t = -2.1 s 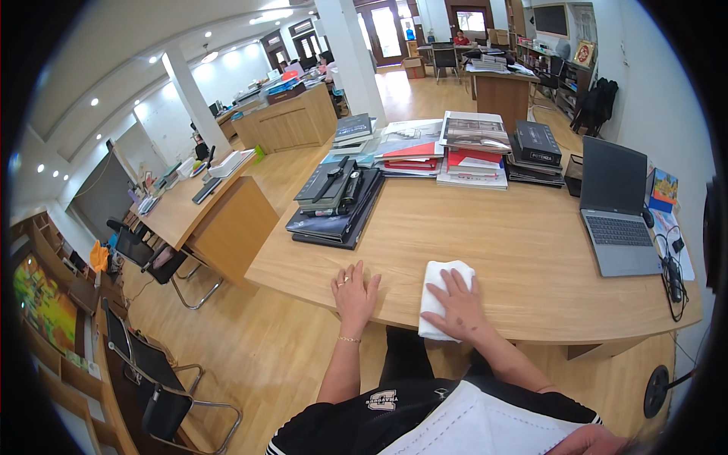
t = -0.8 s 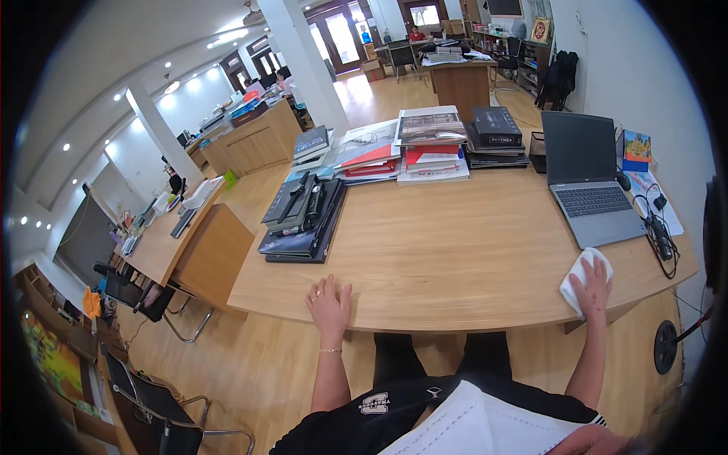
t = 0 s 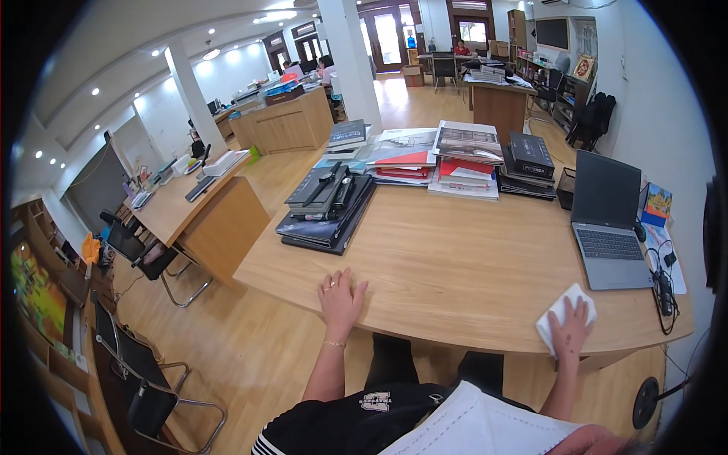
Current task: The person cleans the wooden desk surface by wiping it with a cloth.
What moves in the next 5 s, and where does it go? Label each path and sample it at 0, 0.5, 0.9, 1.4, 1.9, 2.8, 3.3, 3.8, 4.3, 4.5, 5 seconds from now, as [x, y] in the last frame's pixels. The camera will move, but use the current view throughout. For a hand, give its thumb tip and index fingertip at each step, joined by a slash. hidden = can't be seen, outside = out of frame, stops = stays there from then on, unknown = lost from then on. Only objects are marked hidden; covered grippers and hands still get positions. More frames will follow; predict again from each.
white folded cloth: [565, 318] [483, 306] [481, 305] [442, 300] [307, 275] [296, 277] [432, 293] [446, 306] [430, 307] [463, 314] [415, 284]
left hand: [364, 284]/[347, 270] [373, 284]/[355, 269] [488, 326]/[485, 290] [461, 330]/[456, 296] [336, 281]/[315, 264] [327, 276]/[302, 262] [456, 323]/[440, 288] [377, 280]/[359, 258] [373, 280]/[349, 265] stops
right hand: [552, 316]/[569, 302] [471, 312]/[483, 287] [494, 304]/[499, 289] [484, 317]/[493, 299] [477, 322]/[486, 302] unknown

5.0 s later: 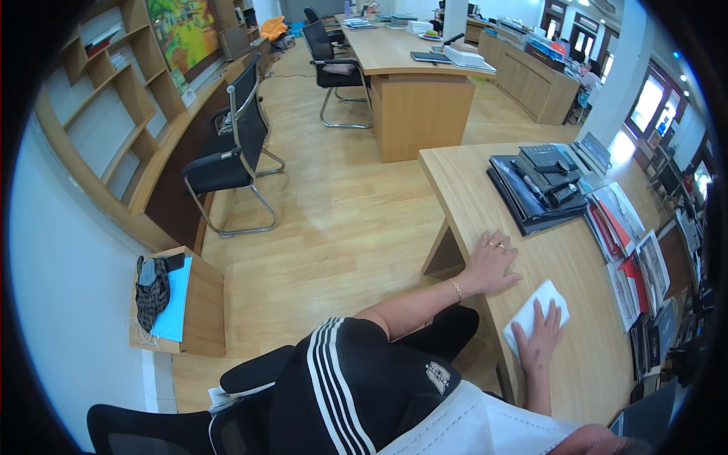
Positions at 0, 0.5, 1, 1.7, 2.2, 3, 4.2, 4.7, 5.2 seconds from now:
white folded cloth: [536, 317] [562, 302] [601, 361] [563, 287] [583, 332] [582, 344] [551, 450] outside outside
right hand: [513, 329]/[539, 304] [545, 303]/[564, 284] [594, 352]/[610, 349] [551, 284]/[571, 276] [571, 330]/[589, 320] [568, 334]/[586, 331] [540, 444]/[561, 442] outside outside

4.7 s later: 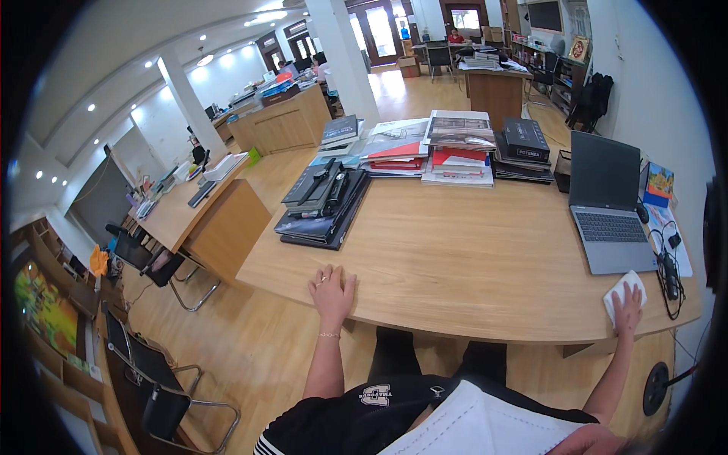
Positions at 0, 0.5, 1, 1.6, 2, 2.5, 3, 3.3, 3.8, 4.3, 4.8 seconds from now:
white folded cloth: [624, 299] [620, 300] [538, 293] [478, 301] [553, 278] [437, 290] [501, 289] [543, 254] [454, 235] [415, 284] [543, 242]
right hand: [614, 297]/[626, 285] [609, 296]/[624, 287] [521, 302]/[537, 280] [461, 318]/[469, 288] [533, 285]/[547, 265] [419, 308]/[429, 278] [484, 308]/[491, 279] [525, 262]/[535, 242] [434, 246]/[445, 225] [406, 303]/[406, 274] [524, 248]/[534, 231]

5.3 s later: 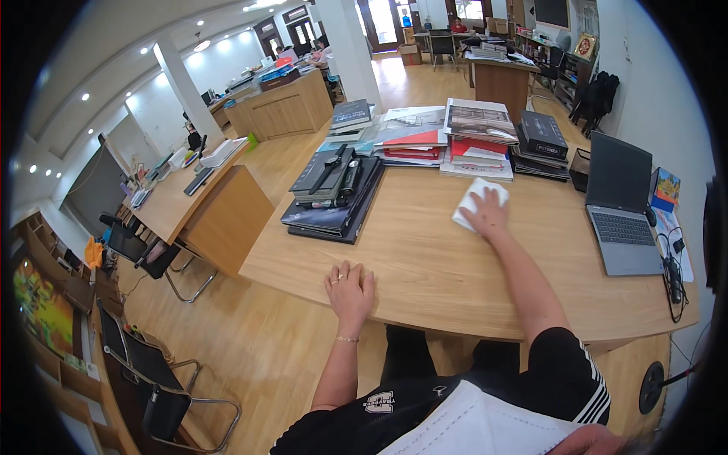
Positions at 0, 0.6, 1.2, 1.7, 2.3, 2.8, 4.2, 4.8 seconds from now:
white folded cloth: [480, 205] [400, 234] [563, 233] [470, 225] [405, 253] [564, 273] [435, 297] [286, 263]
left hand: [370, 274]/[358, 266] [366, 275]/[358, 267] [366, 275]/[357, 266] [368, 273]/[358, 264] [366, 272]/[354, 263] [368, 273]/[357, 263] [468, 318]/[460, 281] [310, 262]/[294, 244]
right hand: [462, 211]/[474, 194] [383, 249]/[388, 225] [545, 236]/[556, 221] [452, 237]/[462, 214] [389, 272]/[393, 244] [547, 284]/[557, 261] [510, 305]/[515, 283] [505, 308]/[509, 292]

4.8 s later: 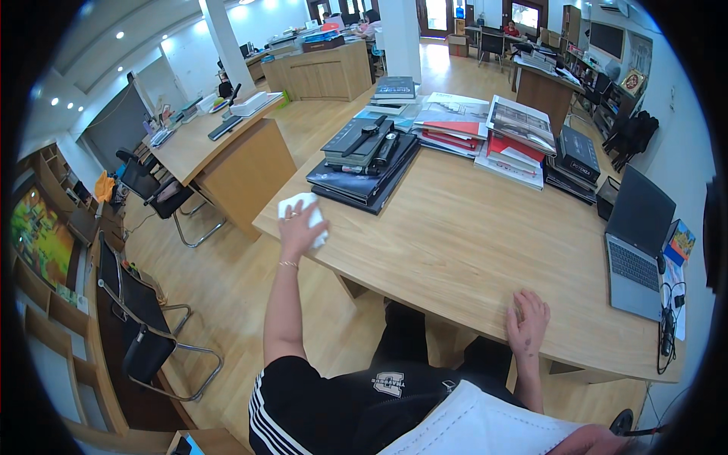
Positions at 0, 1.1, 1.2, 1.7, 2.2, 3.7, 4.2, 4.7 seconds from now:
white folded cloth: [303, 221] [490, 260] [513, 271] [479, 250] [402, 204] [439, 190] [556, 248] [542, 276]
left hand: [328, 224]/[314, 204] [507, 291]/[514, 259] [523, 303]/[535, 273] [494, 278]/[503, 243] [425, 221]/[422, 192] [467, 203]/[455, 178] [571, 273]/[574, 243] [549, 306]/[560, 274]
right hand: [510, 312]/[518, 296] [509, 311]/[528, 289] [511, 312]/[532, 289] [511, 313]/[528, 293] [507, 313]/[522, 293] [569, 341]/[579, 329] [565, 341]/[577, 327] [569, 342]/[585, 326]

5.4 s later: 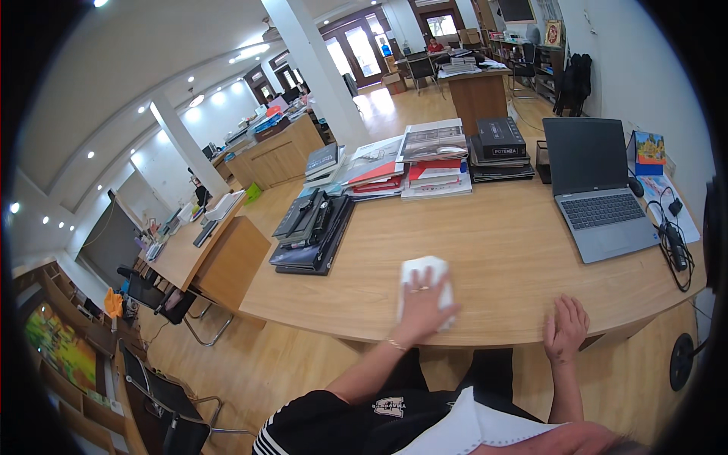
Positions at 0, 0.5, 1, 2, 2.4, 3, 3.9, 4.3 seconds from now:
white folded cloth: [425, 293] [474, 307] [417, 303] [348, 258] [448, 287] [399, 301] [309, 320] [414, 315]
left hand: [456, 306]/[442, 272] [502, 332]/[501, 295] [386, 398]/[433, 393] [313, 325]/[329, 331] [300, 336]/[320, 339] [308, 348]/[329, 355] [369, 317]/[379, 291] [373, 302]/[354, 283]
right hand: [552, 319]/[560, 300] [551, 318]/[557, 302] [552, 317]/[558, 303] [452, 309]/[464, 283] [511, 291]/[526, 265] [434, 327]/[442, 294] [412, 319]/[423, 292] [491, 301]/[504, 275]

